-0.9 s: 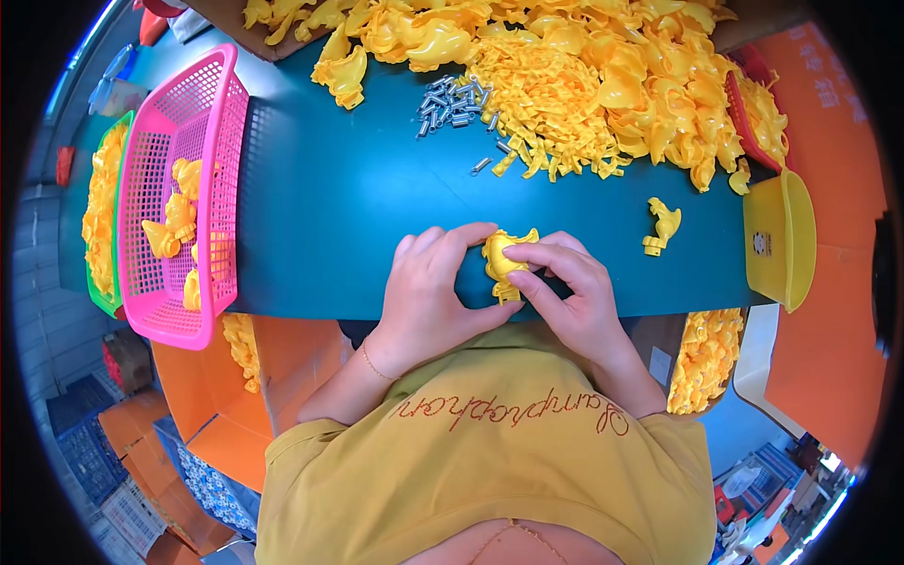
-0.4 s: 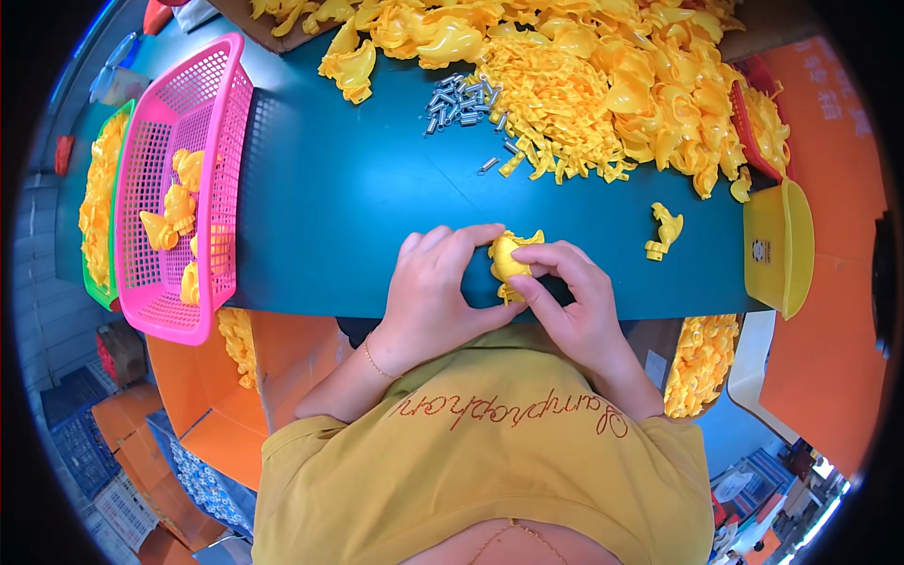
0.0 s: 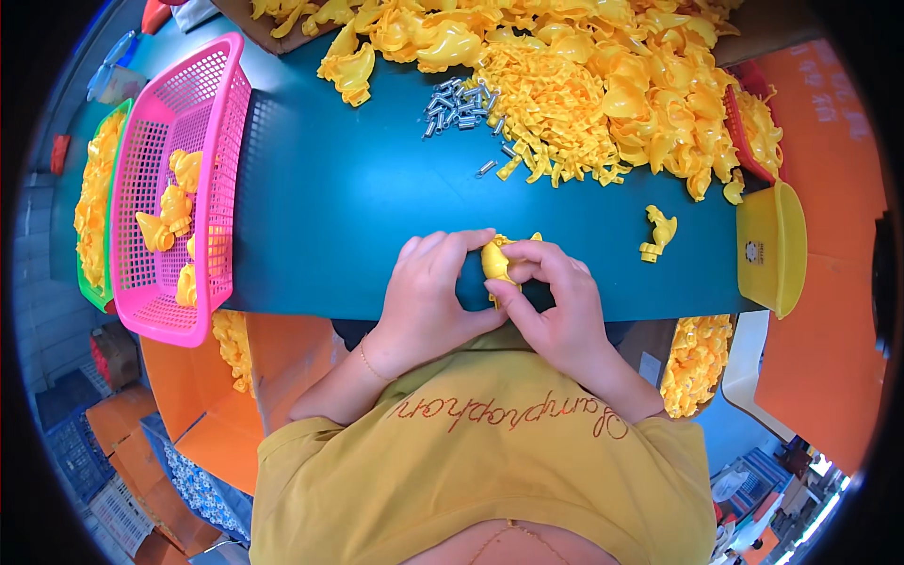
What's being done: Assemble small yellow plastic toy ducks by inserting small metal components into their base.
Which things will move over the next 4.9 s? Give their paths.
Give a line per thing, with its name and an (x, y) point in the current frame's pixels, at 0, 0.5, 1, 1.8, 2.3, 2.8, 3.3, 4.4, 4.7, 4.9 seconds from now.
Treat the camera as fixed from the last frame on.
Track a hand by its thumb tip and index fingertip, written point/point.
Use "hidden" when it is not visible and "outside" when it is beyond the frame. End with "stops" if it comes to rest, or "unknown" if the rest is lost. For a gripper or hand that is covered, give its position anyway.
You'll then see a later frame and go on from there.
yellow toy body shell: (499, 263) (509, 281) stops
small metal spring: (486, 168) (481, 171) (514, 251) (515, 242) (515, 237) (502, 233) stops
left hand: (499, 302)/(492, 240) (495, 318)/(499, 249) (491, 326)/(500, 248) (495, 322)/(504, 249) (503, 320)/(508, 247) (505, 321)/(518, 248) (495, 318)/(511, 244) stops
right hand: (490, 293)/(502, 262) (496, 174)/(488, 161) (528, 255)/(515, 239) (530, 260)/(508, 254) (520, 262)/(520, 245) (516, 256)/(522, 235) (592, 199)/(593, 188) (546, 234)/(557, 197) (556, 236)/(557, 205) (562, 235)/(550, 208)

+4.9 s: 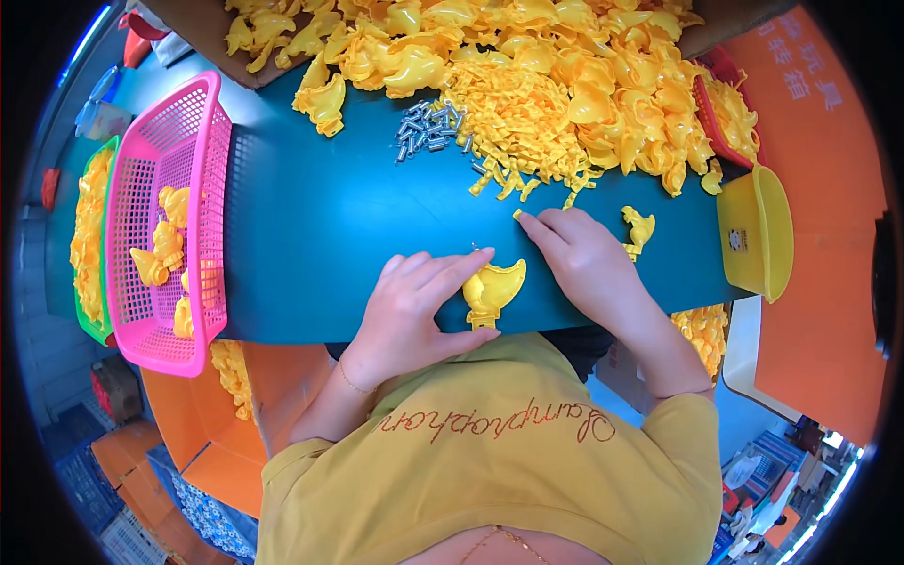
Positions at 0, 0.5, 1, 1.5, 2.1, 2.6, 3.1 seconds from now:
small yellow plastic lever: (518, 215) (493, 265) hidden hidden hidden hidden hidden
yellow toy front shell: (638, 230) (638, 230) (638, 230) (638, 230) (638, 230) (552, 285) (485, 291)
right hand: (539, 244)/(525, 219) (516, 274)/(504, 261) (525, 288)/(502, 267) (494, 312)/(488, 280) (615, 270)/(635, 216) (547, 329)/(558, 252) (500, 337)/(489, 275)

